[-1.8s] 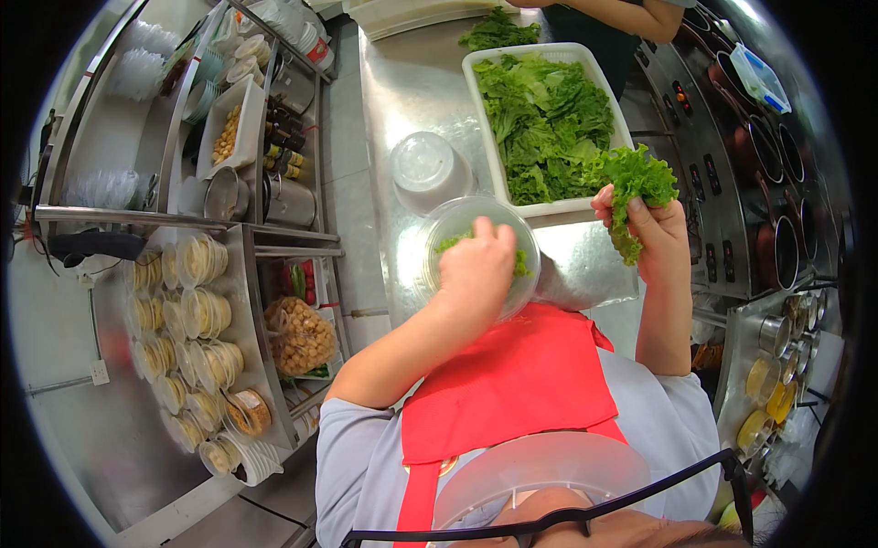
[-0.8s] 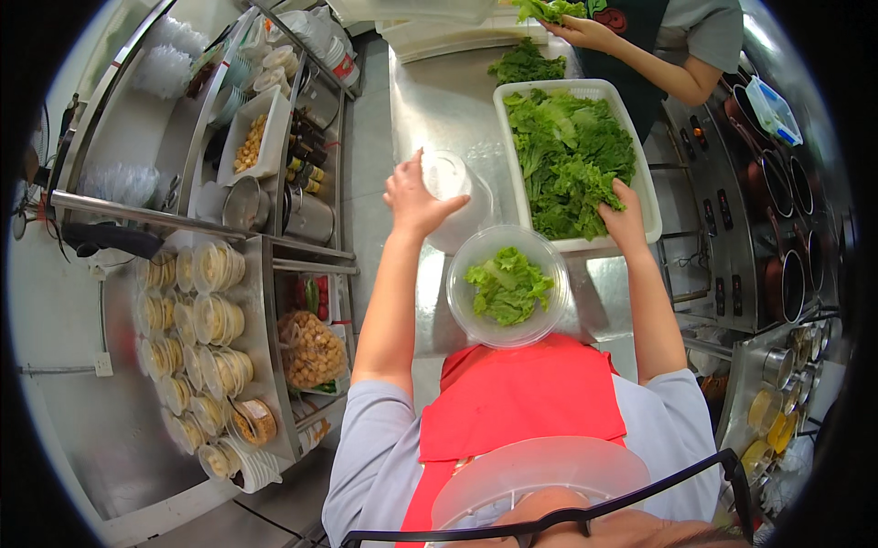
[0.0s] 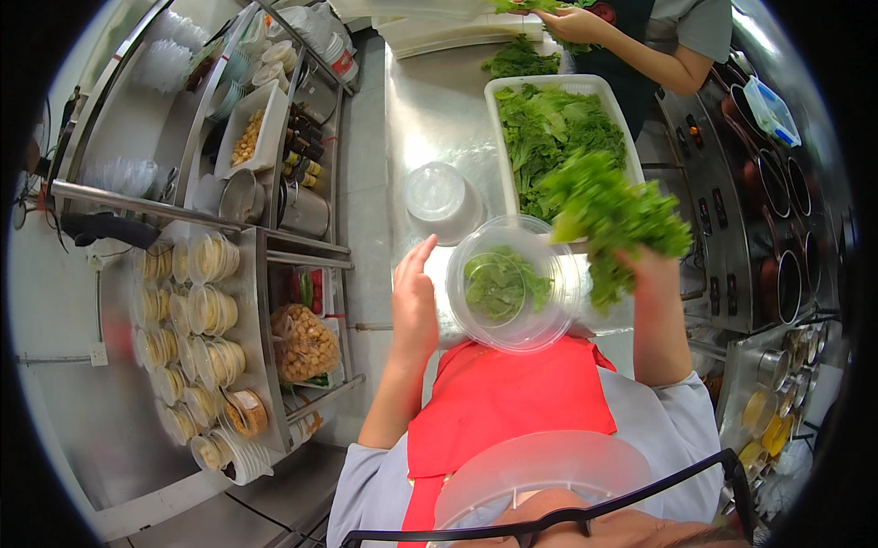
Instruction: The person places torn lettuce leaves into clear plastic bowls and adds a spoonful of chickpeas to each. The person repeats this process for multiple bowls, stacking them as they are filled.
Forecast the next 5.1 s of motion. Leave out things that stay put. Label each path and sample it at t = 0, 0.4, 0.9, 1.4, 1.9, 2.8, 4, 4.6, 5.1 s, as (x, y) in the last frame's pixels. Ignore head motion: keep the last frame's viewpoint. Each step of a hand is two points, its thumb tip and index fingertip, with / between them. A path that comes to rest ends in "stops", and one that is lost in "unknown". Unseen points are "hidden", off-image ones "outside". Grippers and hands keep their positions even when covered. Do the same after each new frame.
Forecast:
clear plastic bowl: (512, 281) (494, 280) (496, 277) (487, 274) (489, 273) (485, 274) (485, 274) hidden hidden
clear plastic bowl: (442, 200) (442, 200) (442, 200) (442, 200) (442, 200) (442, 200) (370, 232) (501, 279) (491, 277)
bunch of lettuce leaves: (610, 219) (494, 279) (465, 279) (473, 276) (481, 270) (492, 277) (492, 277) hidden hidden
bunch of lettuce leaves: hidden hidden hidden hidden hidden hidden (589, 187) (499, 277) (490, 277)
left hand: (430, 272)/(430, 238) (461, 290)/(444, 259) (469, 298)/(419, 230) (439, 271)/(431, 248) (442, 269)/(434, 247) (425, 220)/(409, 201) (318, 274)/(325, 208) (443, 281)/(440, 245) (426, 280)/(426, 248)
right hand: (591, 241)/(590, 197) (525, 264)/(516, 254) (464, 276)/(459, 251) (486, 283)/(480, 275) (494, 311)/(487, 301) (578, 201)/(573, 181) (593, 186)/(592, 167) (535, 291)/(518, 264) (571, 201)/(568, 192)

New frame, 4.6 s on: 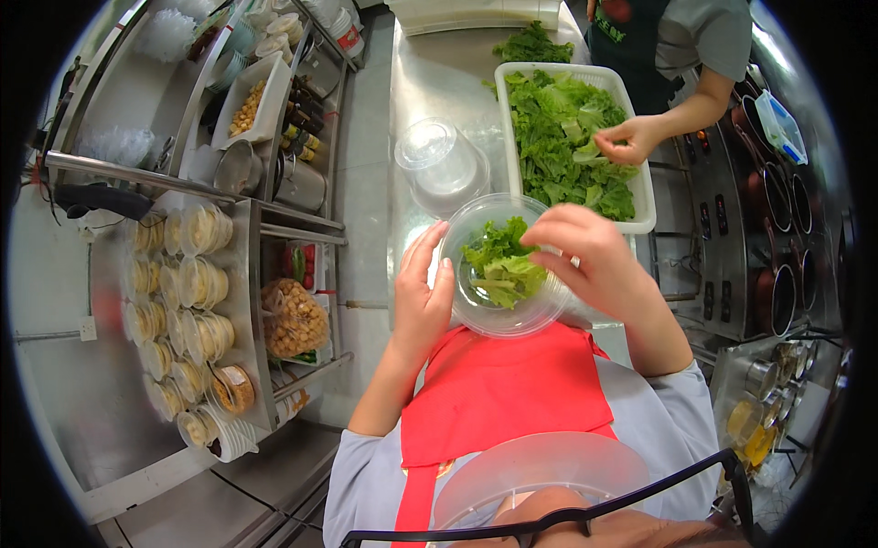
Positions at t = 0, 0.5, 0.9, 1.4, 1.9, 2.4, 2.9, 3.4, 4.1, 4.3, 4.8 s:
clear plastic bowl: (439, 164) (439, 164) (439, 164) (439, 164) (438, 139) (492, 262) (509, 285) (482, 262) (488, 261) stops
bunch of lettuce leaves: hidden hidden hidden hidden hidden (584, 159) (504, 284) (476, 269) (489, 263) stops
torn lettuce leaf: hidden hidden hidden hidden hidden hidden hidden hidden hidden (603, 184) (574, 209)
left hand: (443, 262)/(442, 226) (426, 261)/(427, 227) (435, 259)/(438, 226) (426, 201)/(411, 170) (451, 135)/(398, 102) (345, 238)/(393, 186) (446, 257)/(453, 214) (420, 227)/(432, 198) (427, 226)/(439, 196) (427, 225)/(439, 195) (434, 224)/(442, 192)
right hand: (538, 279)/(523, 250) (577, 191)/(575, 182) (635, 184)/(625, 159) (583, 173)/(570, 142) (566, 185)/(565, 142) (579, 161)/(582, 155) (538, 306)/(525, 240) (500, 259)/(486, 251) (617, 180)/(613, 168) (623, 179)/(618, 163) (566, 209)/(559, 190)

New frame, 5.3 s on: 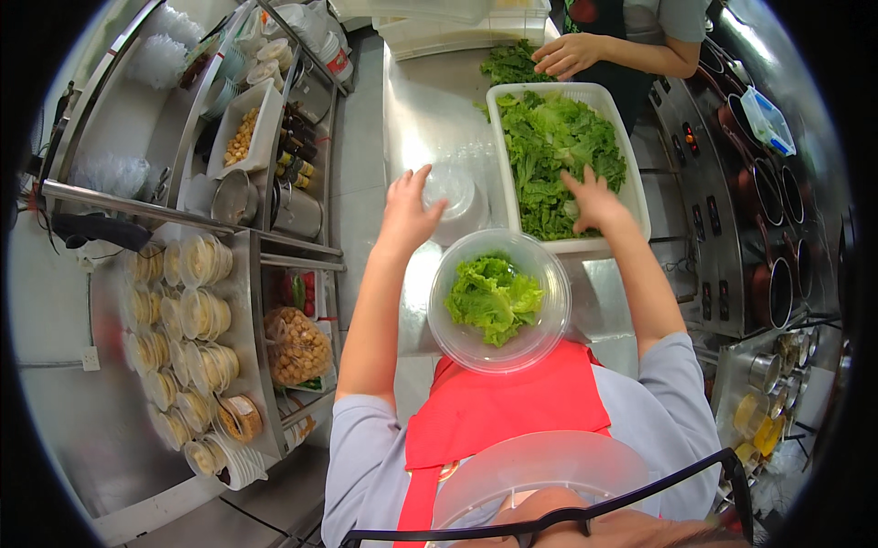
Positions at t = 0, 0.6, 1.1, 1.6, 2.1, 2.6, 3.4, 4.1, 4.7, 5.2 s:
clear plastic bowl: (451, 200) (437, 185) (373, 212) (517, 314) (495, 292) (470, 286) (493, 287) (469, 289) (468, 298) (468, 298)
clear plastic bowl: hidden hidden (442, 198) (442, 198) (442, 198) (442, 198) (442, 198) (442, 198) (436, 191) (384, 157)
bunch of lettuce leaves: hidden (577, 173) (584, 174) (508, 317) (478, 303) stops
left hand: (447, 205)/(427, 167) (443, 185)/(397, 145) (316, 268)/(314, 196) (458, 295)/(451, 253) (425, 264)/(427, 241) (412, 258)/(413, 235) (438, 256)/(438, 232) (408, 249)/(405, 229) (445, 198)/(397, 151) (395, 189)/(323, 148)
right hand: (577, 215)/(563, 176) (580, 192)/(586, 178) (594, 188)/(599, 176) (538, 319)/(529, 281) (500, 308)/(494, 301) (604, 182)/(591, 153) (529, 304)/(494, 271) (576, 208)/(567, 179) (614, 200)/(605, 181) (613, 200)/(607, 181)

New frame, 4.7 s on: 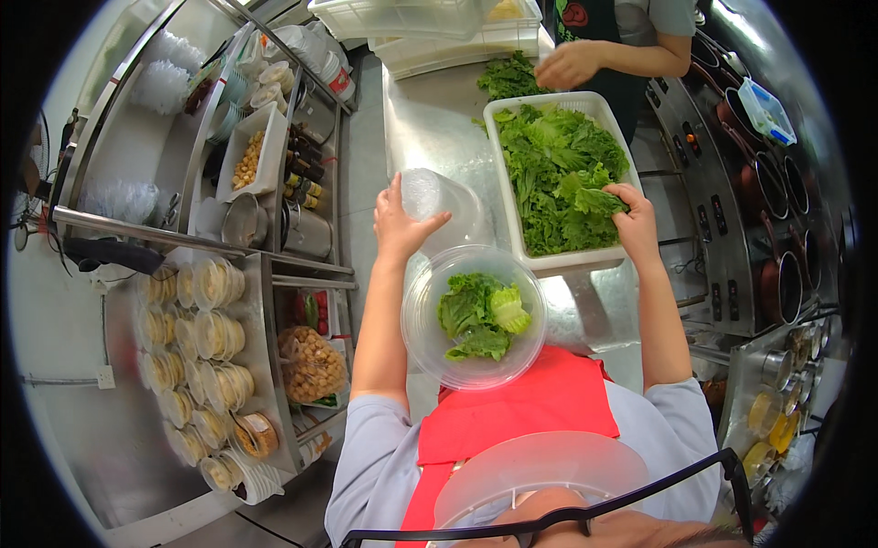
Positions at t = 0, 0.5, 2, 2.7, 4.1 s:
clear plastic bowl: (439, 211) (384, 185) (489, 317) (456, 310) (413, 102)
bunch of lettuce leaves: (594, 195) (593, 203) (481, 313) (417, 107) (417, 107)
left hand: (448, 218)/(398, 173) (396, 215)/(325, 177) (426, 300)/(425, 270) (396, 288)/(393, 269) (439, 221)/(403, 182)
right hand: (614, 210)/(604, 192) (613, 210)/(605, 193) (477, 321)/(466, 312) (582, 209)/(578, 197) (550, 352)/(539, 346)

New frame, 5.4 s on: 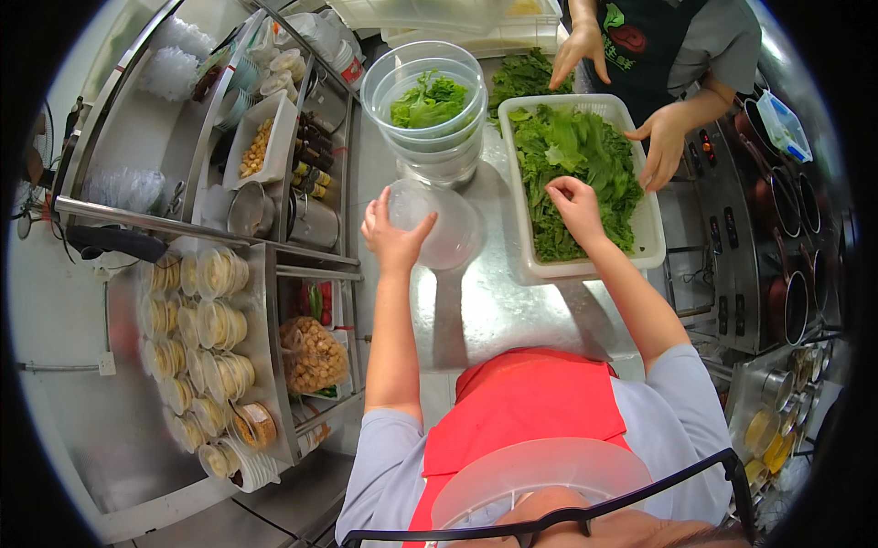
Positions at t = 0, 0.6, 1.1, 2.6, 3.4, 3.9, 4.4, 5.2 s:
clear plastic bowl: (431, 222) (493, 309) (498, 309) (499, 315) (499, 315) (499, 315) (499, 315) hidden
clear plastic bowl: hidden (444, 229) (444, 229) (444, 229) (442, 227) (436, 235) (416, 292) (508, 318)
torn lettuce leaf: hidden (563, 155) (505, 310) (501, 319) (503, 315) (503, 315) (503, 315) hidden
bunch of lettuce leaves: hidden hidden hidden hidden (587, 213) (590, 208) (600, 210) (512, 322)
left hand: (433, 219)/(387, 190) (428, 329)/(459, 314) (463, 316)/(465, 316) (505, 337)/(515, 323) (454, 226)/(406, 190) (442, 234)/(387, 198) (400, 329)/(375, 288) (466, 318)/(465, 298)
right hand: (547, 190)/(546, 189) (563, 172)/(553, 151) (532, 313)/(512, 304) (560, 265)/(556, 259) (597, 213)/(594, 201) (599, 211)/(597, 198) (612, 209)/(613, 190) (513, 297)/(509, 279)

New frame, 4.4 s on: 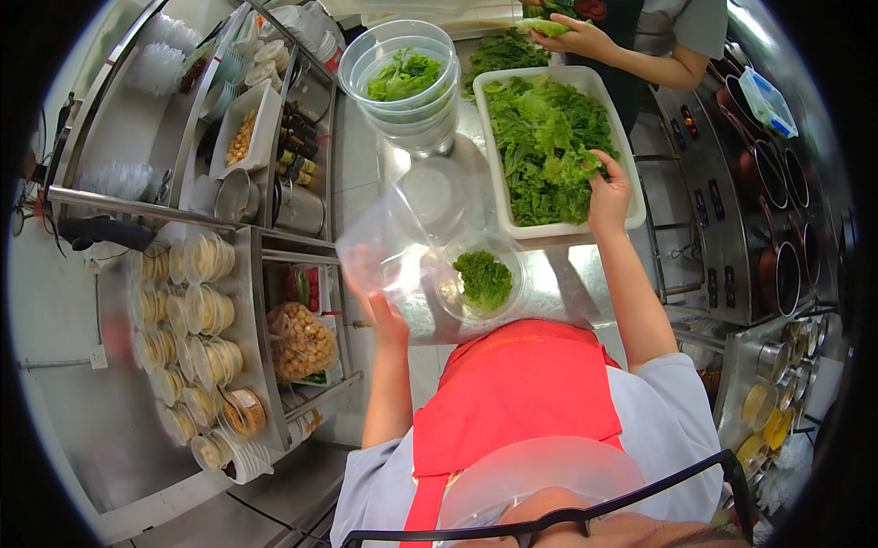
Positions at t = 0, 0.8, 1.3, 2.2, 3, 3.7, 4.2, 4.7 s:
clear plastic bowl: (391, 251) (488, 281) (492, 278) (498, 279) hidden hidden hidden hidden
clear plastic bowl: (436, 196) (436, 196) (436, 196) (411, 198) (503, 281) stops
bunch of lettuce leaves: (573, 167) (487, 275) (482, 278) (500, 278) hidden hidden hidden hidden
torn lettuce leaf: hidden hidden hidden (556, 165) (500, 286) stops
left hand: (376, 288)/(353, 252) (446, 284)/(445, 264) (450, 282)/(448, 262) (426, 218)/(368, 184) (460, 294)/(459, 264) (452, 260)/(437, 231) (429, 202)/(375, 175) (415, 204)/(359, 186)
right hand: (587, 170)/(587, 151) (490, 256)/(486, 239) (505, 287)/(486, 274) (558, 171)/(557, 159) (529, 276)/(506, 264) (548, 205)/(542, 170) (555, 188)/(556, 180) (503, 185)/(500, 170)

